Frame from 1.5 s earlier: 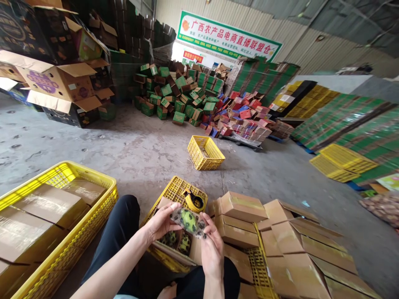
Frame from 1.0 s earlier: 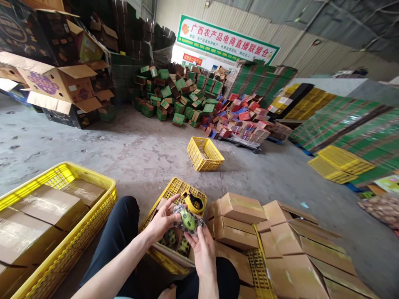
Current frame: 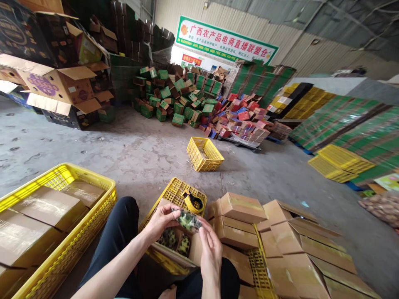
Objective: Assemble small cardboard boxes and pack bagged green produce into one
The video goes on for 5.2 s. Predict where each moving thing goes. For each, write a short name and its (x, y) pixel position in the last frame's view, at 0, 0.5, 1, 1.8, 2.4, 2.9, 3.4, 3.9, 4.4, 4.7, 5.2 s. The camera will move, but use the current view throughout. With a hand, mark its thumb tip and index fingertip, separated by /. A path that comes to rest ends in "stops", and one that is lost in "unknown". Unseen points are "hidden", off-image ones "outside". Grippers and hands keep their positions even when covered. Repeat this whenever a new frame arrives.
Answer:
green fruit in black-dotted bag: (188, 221) (189, 222) (189, 219) (185, 216) (189, 219) (182, 216) (186, 218) (179, 218) (169, 235) (169, 237) hidden
left hand: (180, 211)/(179, 211) (181, 209)/(179, 211) (178, 206)/(179, 205) (180, 210)/(177, 197) (182, 218)/(181, 203) (179, 211)/(173, 197) (182, 223)/(184, 209) (173, 211)/(169, 213) (167, 230)/(166, 228) (164, 235)/(168, 231) (170, 231)/(172, 228)
right hand: (202, 227)/(199, 221) (205, 226)/(204, 223) (197, 226)/(196, 218) (200, 229)/(203, 216) (198, 225)/(198, 219) (190, 231)/(197, 213) (194, 225)/(197, 219) (200, 224)/(196, 221) (176, 227)/(178, 224) (174, 232)/(177, 228) (185, 235)/(181, 236)

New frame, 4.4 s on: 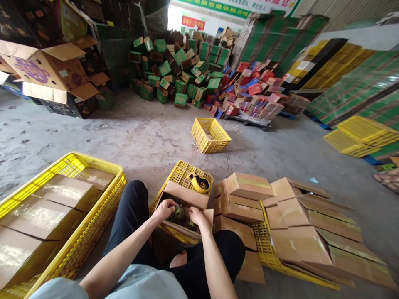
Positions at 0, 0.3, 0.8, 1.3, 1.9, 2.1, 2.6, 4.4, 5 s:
green fruit in black-dotted bag: (190, 222) (189, 221) (187, 221) (199, 205) (199, 206) (198, 205) (199, 204) (197, 204) (202, 206)
left hand: (177, 210)/(176, 208) (174, 214)/(178, 211) (180, 211)/(182, 208) (194, 206)/(196, 198) (192, 192)/(195, 194) (190, 191)/(191, 196) (189, 190)/(192, 192) (193, 204)/(194, 189) (194, 205)/(195, 190)
right hand: (186, 207)/(187, 204) (184, 211)/(186, 207) (194, 214)/(191, 214) (209, 205)/(208, 207) (213, 205)/(212, 208) (212, 206)/(211, 208) (214, 207)/(212, 208) (204, 209)/(212, 196) (201, 210)/(215, 195)

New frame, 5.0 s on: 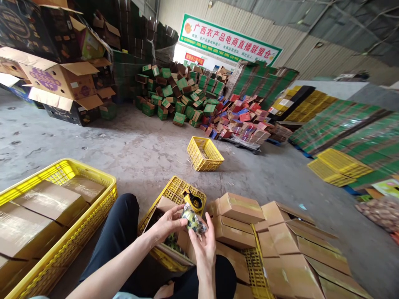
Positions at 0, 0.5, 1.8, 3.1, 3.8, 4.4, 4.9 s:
green fruit in black-dotted bag: (195, 222) (186, 236) hidden hidden hidden hidden hidden
green fruit in black-dotted bag: hidden hidden hidden hidden (169, 232) (176, 217) (180, 219)
left hand: (187, 221)/(188, 206) (169, 203)/(168, 199) (162, 200)/(163, 199) (163, 205)/(163, 204) (162, 207)/(163, 206) (173, 210)/(173, 209) (173, 206)/(174, 211)
right hand: (193, 227)/(207, 213) (186, 237)/(192, 224) (158, 224)/(161, 219) unknown

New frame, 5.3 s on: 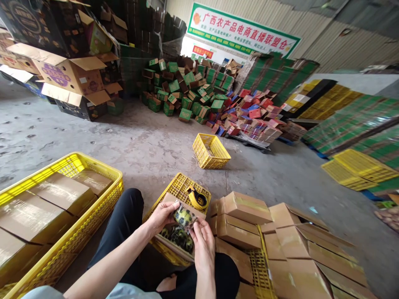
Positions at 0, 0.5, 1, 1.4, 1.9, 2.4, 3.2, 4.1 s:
green fruit in black-dotted bag: (185, 217) (189, 219) (181, 214) (184, 222) (191, 216) (188, 215) (188, 222) (186, 225)
right hand: (196, 222)/(198, 220) (201, 220)/(202, 223) (181, 230)/(180, 228) (196, 220)/(197, 212) (201, 221)/(205, 214) (192, 223)/(198, 212) unknown

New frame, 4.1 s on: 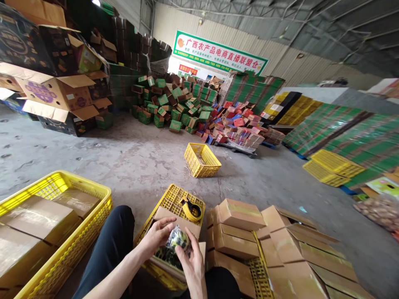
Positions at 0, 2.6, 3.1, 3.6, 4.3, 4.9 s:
green fruit in black-dotted bag: hidden (162, 247) (171, 240) (181, 233) (191, 231) (186, 236)
left hand: (174, 222)/(175, 218) (167, 255)/(162, 245) unknown
right hand: (181, 243)/(189, 226) (188, 251)/(184, 246) (188, 252)/(183, 247) (190, 233)/(188, 228) (193, 236)/(199, 227) (198, 235)/(196, 229)

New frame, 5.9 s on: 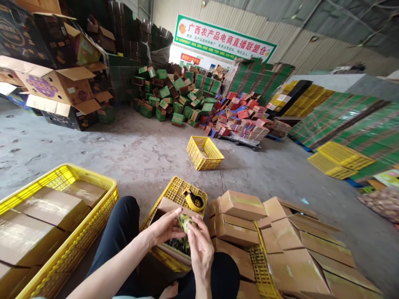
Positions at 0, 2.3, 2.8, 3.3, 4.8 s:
left hand: (182, 209)/(184, 210) (183, 216)/(185, 211) (185, 226)/(183, 212) (173, 206)/(173, 202) (167, 218)/(167, 215)
right hand: (190, 229)/(189, 224) (188, 231)/(205, 214) (185, 231)/(195, 216) (183, 233)/(190, 224) unknown

